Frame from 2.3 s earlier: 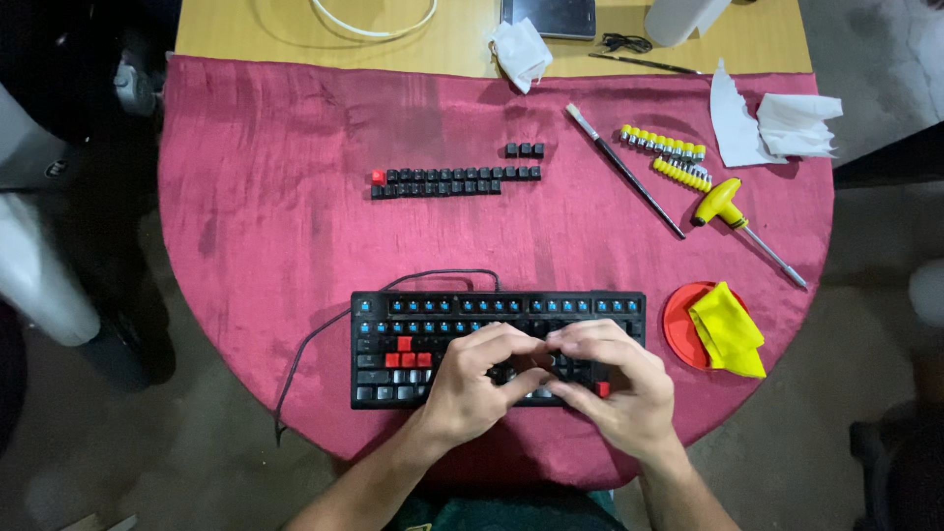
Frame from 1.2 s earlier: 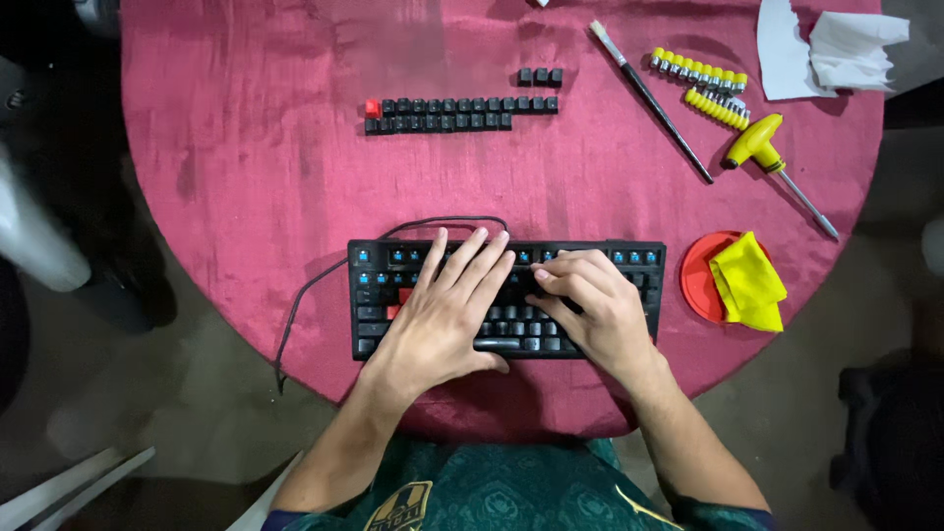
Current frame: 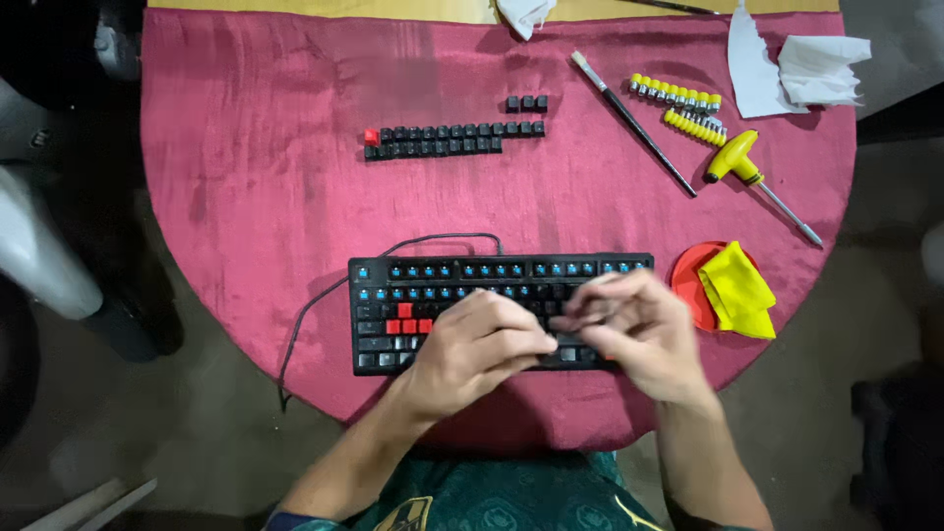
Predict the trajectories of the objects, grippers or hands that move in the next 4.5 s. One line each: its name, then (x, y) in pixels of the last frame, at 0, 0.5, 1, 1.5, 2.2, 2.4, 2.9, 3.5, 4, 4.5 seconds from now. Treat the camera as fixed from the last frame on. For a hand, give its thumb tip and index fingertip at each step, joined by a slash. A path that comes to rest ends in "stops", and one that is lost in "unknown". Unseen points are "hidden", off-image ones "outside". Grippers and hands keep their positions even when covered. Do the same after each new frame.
black ring keycap puller: (593, 311) (577, 314) (553, 156) (547, 151) (609, 206) (622, 282) (564, 299) (558, 297) (549, 294) (549, 295)
small black keycap: (561, 324) (547, 319) (521, 154) (511, 149) stops
left hand: (540, 358)/(554, 347) (524, 329)/(534, 324) (374, 219)/(364, 203) (362, 215)/(359, 208) (495, 307)/(485, 298) (532, 341)/(526, 295) (525, 334)/(526, 295) (524, 333)/(522, 296) (522, 332)/(523, 297) (527, 330)/(534, 286)
right hand: (583, 331)/(594, 295) (535, 340)/(524, 316) (523, 166)/(525, 145) (518, 161)/(526, 152) (587, 218)/(597, 218) (609, 286)/(612, 276) (548, 312)/(578, 279) (550, 306)/(561, 276) (542, 305)/(555, 293) (544, 299)/(552, 297)

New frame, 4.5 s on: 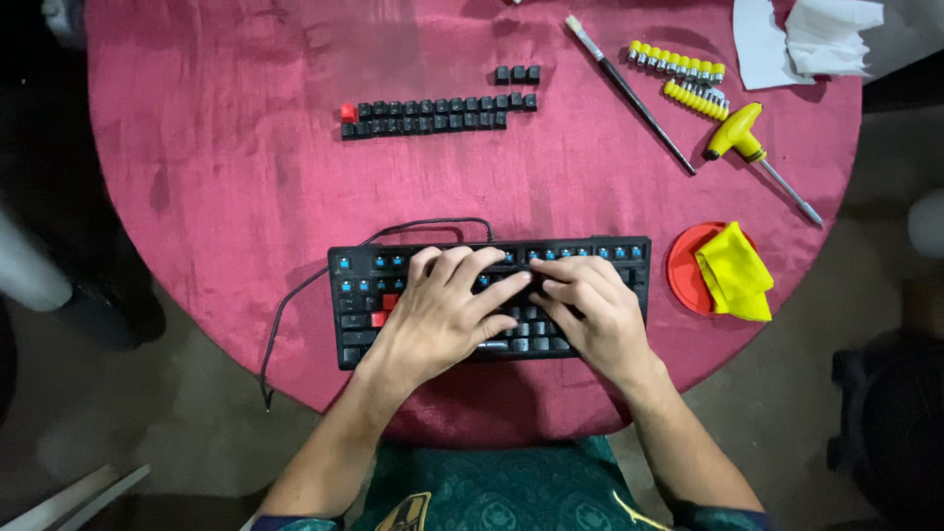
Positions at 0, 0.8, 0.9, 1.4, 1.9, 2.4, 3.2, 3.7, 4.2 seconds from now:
black ring keycap puller: (540, 285) (540, 283) (540, 283) (541, 284) (610, 301) (576, 314) (577, 204) (564, 126) (557, 122)
small black keycap: hidden hidden hidden hidden (574, 310) (558, 336) (524, 204) (522, 123) (513, 119)
left hand: (516, 322)/(524, 275) (514, 323)/(518, 279) (510, 325)/(517, 281) (510, 324)/(523, 279) (520, 320)/(519, 272) (551, 354)/(557, 337) (503, 254)/(506, 219) (468, 233)/(470, 215) (468, 235)/(473, 227)
right hand: (534, 288)/(543, 287) (535, 288)/(545, 286) (536, 289)/(545, 287) (535, 291)/(548, 289) (598, 319)/(637, 293) (566, 337)/(589, 303) (542, 216)/(527, 192) (527, 139)/(539, 123) (522, 133)/(527, 117)

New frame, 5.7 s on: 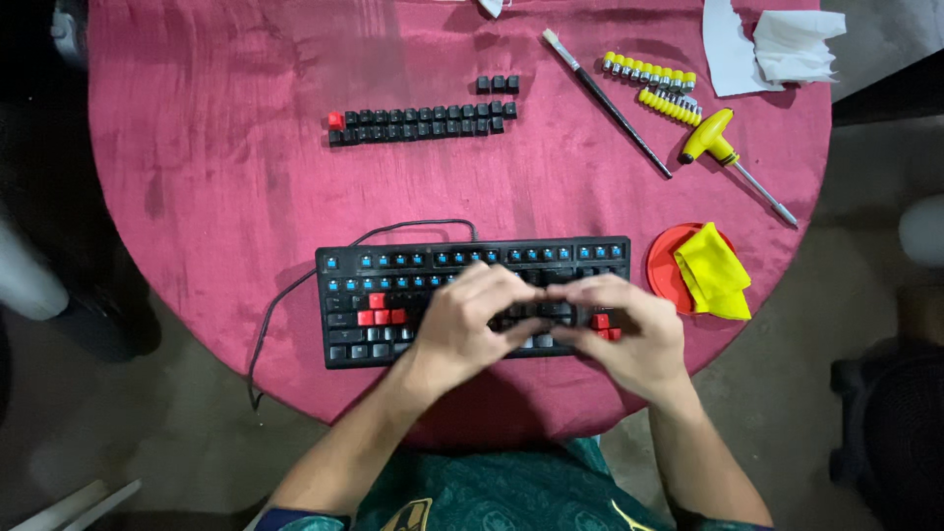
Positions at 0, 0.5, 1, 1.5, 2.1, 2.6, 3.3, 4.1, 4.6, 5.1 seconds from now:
black ring keycap puller: (558, 310) (549, 278) (547, 277) (541, 279) (542, 282) (542, 282) (544, 279) (565, 268) (575, 279) (569, 157)
small black keycap: hidden hidden hidden hidden hidden hidden hidden (549, 295) (548, 281) (522, 163)
left hand: (548, 321)/(538, 299) (520, 350)/(515, 281) (507, 355)/(522, 280) (508, 354)/(521, 281) (507, 358)/(520, 284) (504, 353)/(522, 282) (506, 357)/(525, 274) (541, 302)/(552, 277) (526, 289)/(539, 282) (492, 248)/(495, 203)
right hand: (553, 335)/(568, 301) (542, 290)/(557, 267) (541, 291)/(550, 270) (535, 291)/(541, 277) (536, 291)/(543, 283) (533, 289)/(542, 280) (534, 291)/(544, 275) (563, 275)/(572, 256) (566, 288)/(547, 278) (530, 182)/(533, 157)

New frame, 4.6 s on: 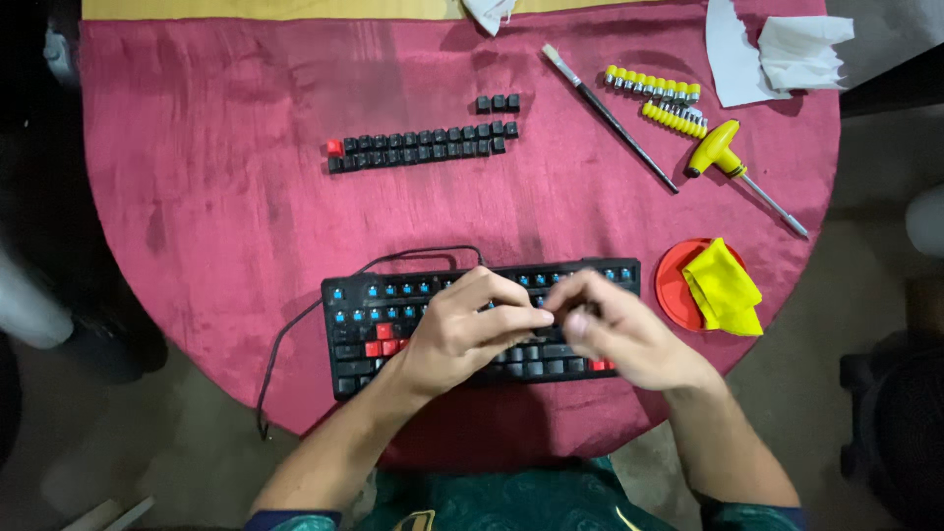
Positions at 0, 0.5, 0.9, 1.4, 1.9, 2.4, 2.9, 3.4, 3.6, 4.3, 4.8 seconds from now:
black ring keycap puller: (584, 310) (574, 181) (561, 141) (552, 146) (551, 144) (550, 143) (555, 140) (551, 139) (575, 134) (592, 244) (607, 347)
small black keycap: (558, 317) (526, 189) (522, 147) (513, 144) stops
left hand: (535, 327)/(548, 320) (498, 277)/(500, 234) (495, 276)/(494, 259) (493, 278)/(495, 263) (495, 278)/(494, 262) (496, 279)/(497, 263) (496, 283)/(498, 265) (497, 284)/(497, 268) (498, 282)/(496, 265) (584, 438)/(585, 416) (570, 374)/(558, 310)
right hand: (575, 319)/(556, 308) (535, 207)/(537, 182) (527, 162)/(533, 139) (519, 159)/(525, 147) (516, 157)/(521, 142) (516, 159)/(520, 143) (521, 159)/(525, 134) (518, 160)/(521, 135) (534, 144)/(541, 132) (587, 464)/(580, 422) (592, 355)/(609, 336)

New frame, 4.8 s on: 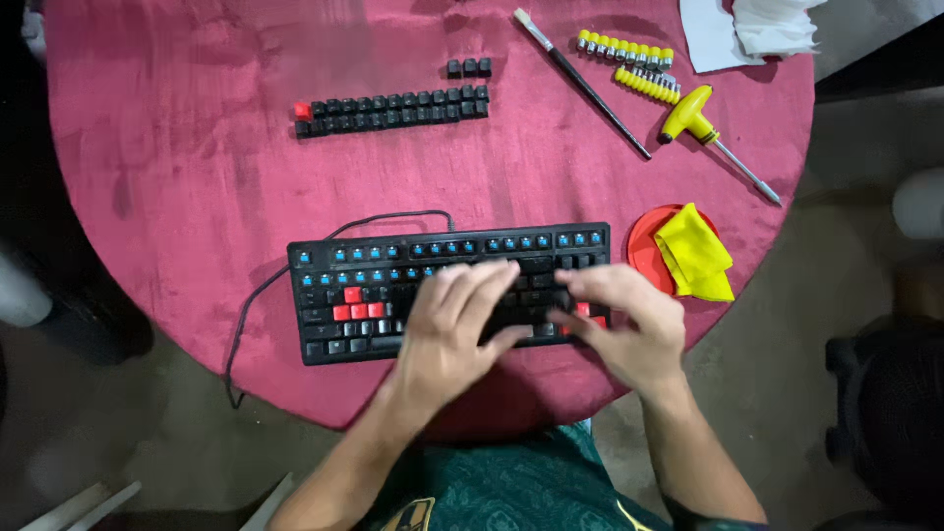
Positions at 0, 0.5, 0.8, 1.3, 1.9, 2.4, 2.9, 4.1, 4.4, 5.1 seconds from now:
black ring keycap puller: (565, 301) (545, 267) (538, 266) (539, 267) (541, 264) (624, 243) (546, 261) (525, 270) (520, 272) (544, 234)
wide black keycap: (537, 264) hidden hidden hidden hidden hidden (533, 265) (514, 245) (496, 250) (504, 255)
left hand: (531, 331)/(517, 265) (524, 319)/(518, 233) (528, 317)/(523, 232) (534, 356)/(532, 235) (532, 343)/(531, 233) (535, 334)/(523, 227) (529, 275)/(525, 249) (505, 243)/(508, 225) (481, 252)/(490, 229) (474, 253)/(492, 249)
right hand: (551, 310)/(566, 290) (536, 276)/(544, 264) (535, 273)/(544, 268) (536, 279)/(546, 268) (533, 273)/(548, 261) (600, 268)/(645, 236) (536, 273)/(546, 249) (535, 244)/(519, 271) (520, 249)/(492, 278) (494, 273)/(491, 245)

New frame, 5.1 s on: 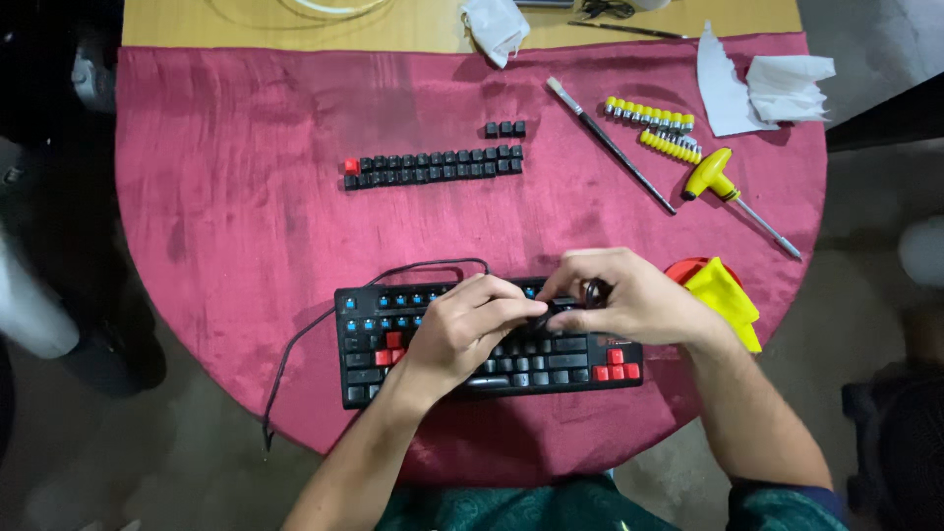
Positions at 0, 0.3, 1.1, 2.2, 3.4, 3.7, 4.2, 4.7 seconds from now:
black ring keycap puller: (593, 292) (609, 225) (605, 192) (566, 157) (578, 153) (605, 211) (664, 339) (636, 318)
wide black keycap: (555, 311) (557, 231) (569, 191) (536, 165) stops
left hand: (526, 308)/(543, 306) (503, 277)/(504, 250) (467, 278)/(456, 276) (469, 278)/(457, 276) (469, 278)/(457, 277) (471, 277)/(461, 274) (516, 295)/(510, 289) (488, 274)/(471, 282)
right hand: (544, 328)/(541, 300) (569, 254)/(568, 228) (577, 207)/(576, 184) (543, 178)/(540, 155) (547, 173)/(547, 146) (655, 215)/(637, 203) (668, 349)/(673, 313) (622, 339)/(639, 302)

